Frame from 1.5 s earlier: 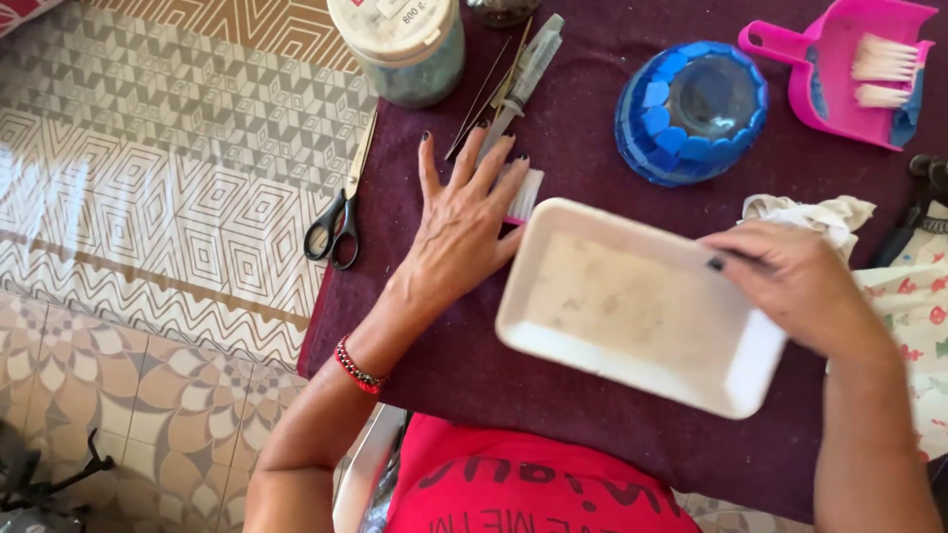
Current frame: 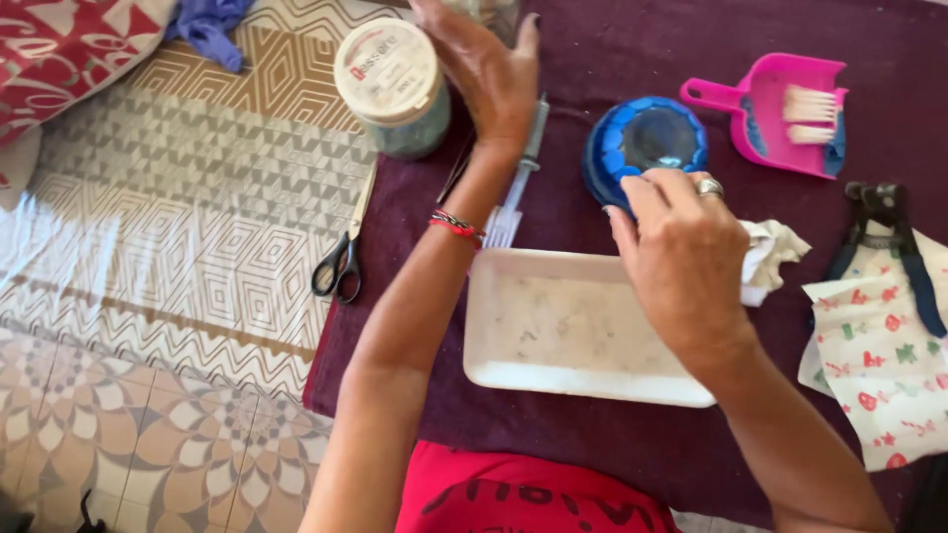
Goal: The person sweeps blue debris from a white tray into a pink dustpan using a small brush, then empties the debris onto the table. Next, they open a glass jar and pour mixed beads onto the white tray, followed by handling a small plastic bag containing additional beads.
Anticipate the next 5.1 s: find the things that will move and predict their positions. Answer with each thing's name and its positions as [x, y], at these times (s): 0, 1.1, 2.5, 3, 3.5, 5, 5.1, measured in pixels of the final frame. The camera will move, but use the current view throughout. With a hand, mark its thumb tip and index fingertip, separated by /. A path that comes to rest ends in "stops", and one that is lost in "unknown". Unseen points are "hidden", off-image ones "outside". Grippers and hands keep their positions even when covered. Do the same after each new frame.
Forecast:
labelled glass jar: [486, 21] [560, 190] [599, 194] [601, 215] [610, 229] [588, 201] [586, 199]
white jar lid: hidden [566, 181] [614, 179] [707, 191] [718, 200] stops
clear bag of multicoloured pieces: hidden hidden hidden [625, 217] [625, 217] [827, 153] [829, 163]
blue mosaic glass vase: [646, 150] [652, 141] [652, 114] stops
left hand: [533, 19]/outside [590, 238]/[488, 132] [629, 218]/[603, 144] [609, 248]/[603, 163] [618, 241]/[610, 180] [606, 234]/[587, 148] [608, 231]/[583, 147]
right hand: [616, 214]/[625, 189] [596, 193]/[754, 97] [596, 179]/[611, 140] [702, 185]/[709, 164] [691, 218]/[693, 216] [905, 131]/[888, 114] [904, 139]/[891, 126]

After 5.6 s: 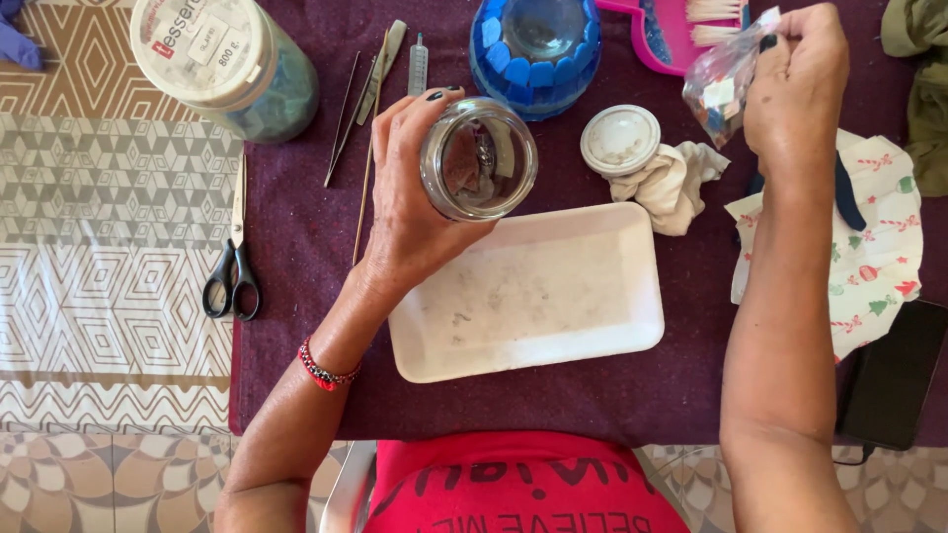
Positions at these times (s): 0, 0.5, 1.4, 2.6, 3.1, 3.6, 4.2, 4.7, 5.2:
labelled glass jar: [477, 158] [485, 172] [508, 191] [504, 185] [481, 159] [479, 164] [474, 170] [481, 162] [502, 177]
clear bag of multicoloured pieces: [724, 81] [688, 94] [655, 103] [643, 107] stops
left hand: [503, 189]/[447, 102] [513, 205]/[461, 115] [520, 223]/[503, 152] [501, 198]/[514, 168] [516, 220]/[538, 207] [507, 220]/[532, 193] [525, 264]/[551, 246] [518, 228]/[519, 188] [519, 192]/[471, 125]
right hand: [787, 46]/[774, 32] [740, 56]/[720, 46] [666, 121]/[666, 81] [527, 323]/[519, 235] [535, 242]/[531, 247] [497, 287]/[511, 257] [480, 273]/[509, 256] [499, 275]/[502, 230] [553, 221]/[563, 189]

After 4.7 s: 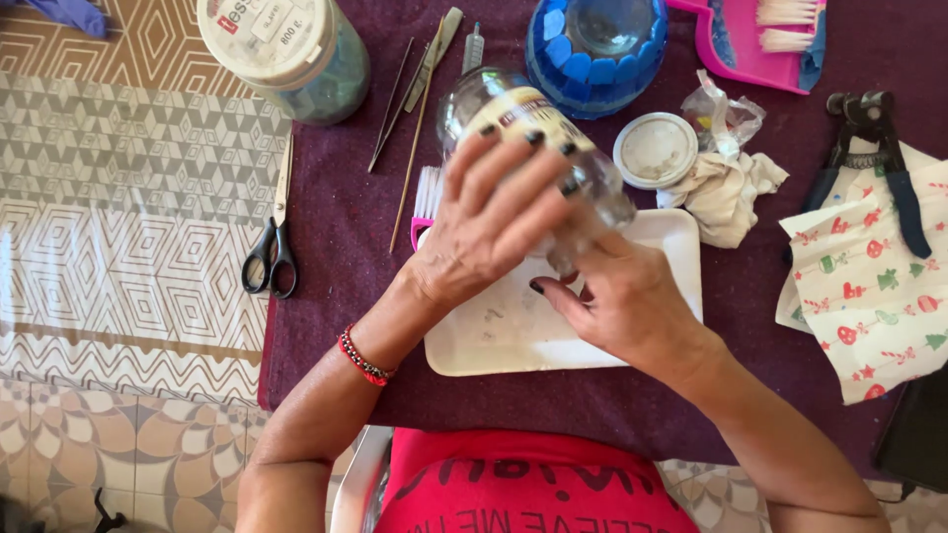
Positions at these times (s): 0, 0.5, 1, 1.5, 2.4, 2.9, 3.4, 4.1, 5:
labelled glass jar: [533, 160] [554, 176] [560, 182] [548, 174] [554, 182] [545, 186] [559, 186] [503, 152] [546, 165]
clear bag of silvery-white beads: hidden [575, 200] [588, 201] [687, 169] [716, 107] [688, 129] stops
left hand: [564, 230]/[571, 190] [569, 193]/[531, 121] [574, 209]/[537, 138] [564, 202]/[527, 125] [571, 219]/[540, 144] [560, 217]/[536, 135] [565, 218]/[544, 149] [535, 241]/[585, 253] [543, 193]/[522, 126]
right hand: [539, 276]/[546, 231] [604, 226]/[618, 194] [584, 222]/[610, 224] [743, 149]/[735, 211] [764, 91]/[753, 107] [696, 150]/[724, 102] [613, 358]/[619, 307] [531, 319]/[514, 271] [617, 269]/[601, 188]

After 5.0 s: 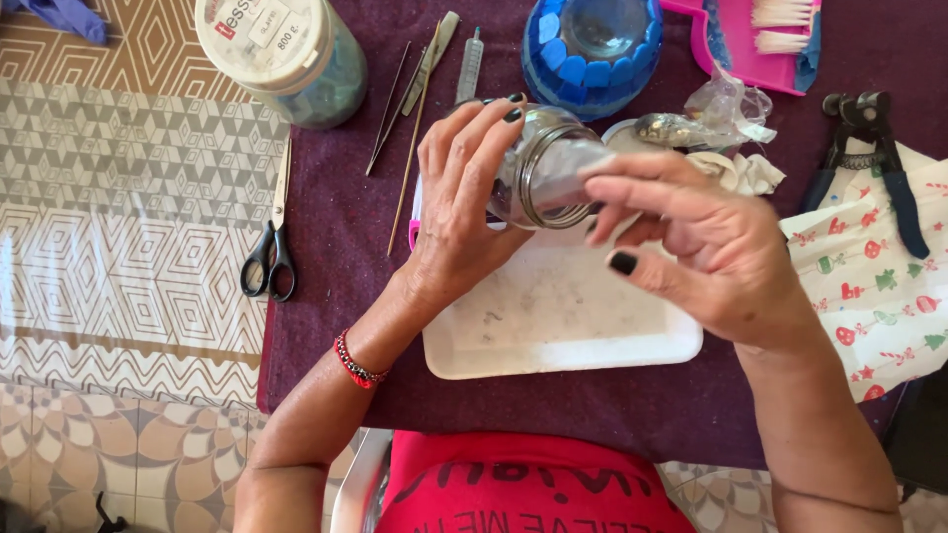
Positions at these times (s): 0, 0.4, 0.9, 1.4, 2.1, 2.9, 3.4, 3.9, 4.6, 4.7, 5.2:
labelled glass jar: [541, 166] [540, 165] [541, 177] [539, 179] [547, 182] [536, 178] [508, 159] [507, 157] [542, 177] stops
clear bag of red beads: [570, 175] [626, 130] [706, 102] [690, 129] [674, 131] stops
clear bag of pink-silver gems: hidden hidden hidden hidden hidden hidden hidden hidden [706, 132] [726, 117] [661, 153]
left hand: [538, 194]/[516, 126] [537, 191]/[512, 124] [547, 202]/[535, 160] [548, 209]/[529, 150] [551, 214]/[549, 179] [549, 217]/[576, 202] [548, 257]/[596, 253] [543, 227]/[578, 215] [542, 208]/[532, 166] [546, 209]/[535, 171] [541, 211]/[527, 173]
right hand: [611, 268]/[594, 187] [663, 210]/[669, 149] [727, 118]/[751, 86] [710, 137]/[714, 126] [544, 327]/[541, 251] [540, 296]/[548, 254] [514, 287]/[526, 239] [509, 288]/[522, 235] [739, 170]/[751, 139] [758, 144]/[782, 111] [684, 140]/[688, 134]

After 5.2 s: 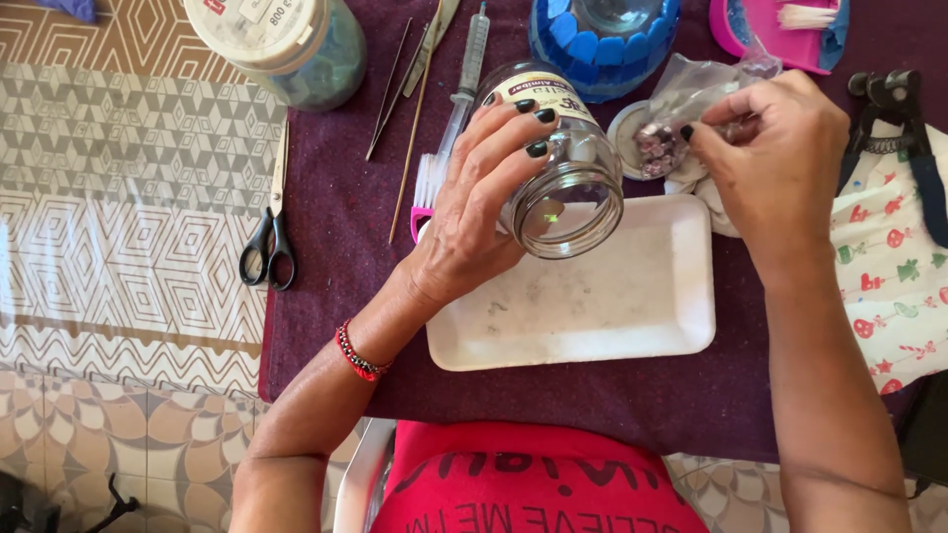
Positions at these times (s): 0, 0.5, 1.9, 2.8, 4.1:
labelled glass jar: [551, 160] [552, 162] [625, 203] [712, 228] [759, 255]
clear bag of pink-silver gems: [678, 136] [677, 136] hidden [656, 149] [656, 149]
left hand: [552, 198]/[538, 158] [549, 200]/[549, 173] [529, 201]/[540, 193] [483, 179]/[499, 181] [514, 208]/[522, 205]
right hand: [702, 122]/[708, 116] [693, 124]/[709, 112] [591, 254]/[617, 179] [737, 283]/[742, 289] [781, 321]/[758, 333]

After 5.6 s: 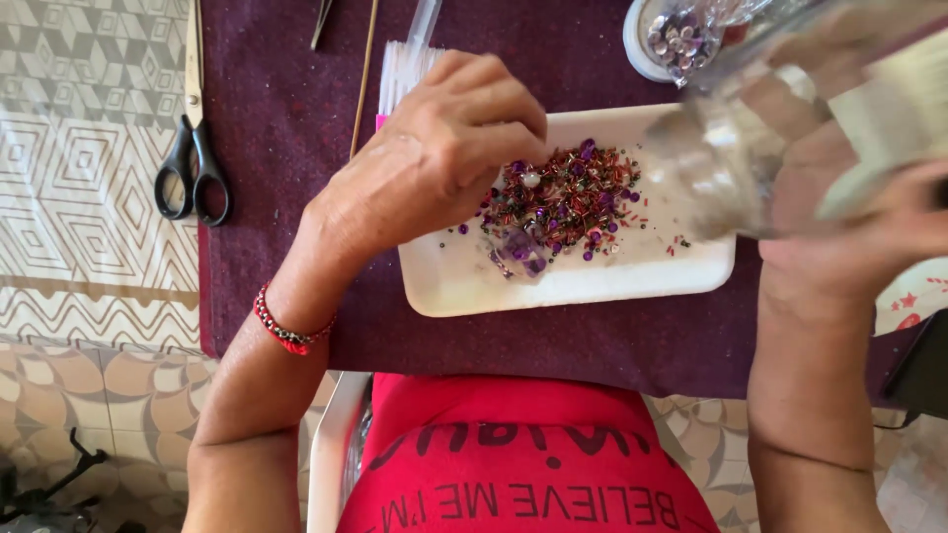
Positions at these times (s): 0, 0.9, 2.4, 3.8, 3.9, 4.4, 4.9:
labelled glass jar: [807, 133] [584, 123] outside outside outside outside outside
clear bag of pink-silver gems: [689, 37] [689, 37] [689, 37] [703, 42] [700, 44] outside outside
left hand: [521, 142]/[545, 158] [598, 205]/[557, 40] outside outside outside outside [575, 68]/outside
right hand: [901, 159]/[858, 141] [694, 147]/[584, 120] [781, 111]/[774, 71] [714, 26]/outside [715, 26]/outside outside outside

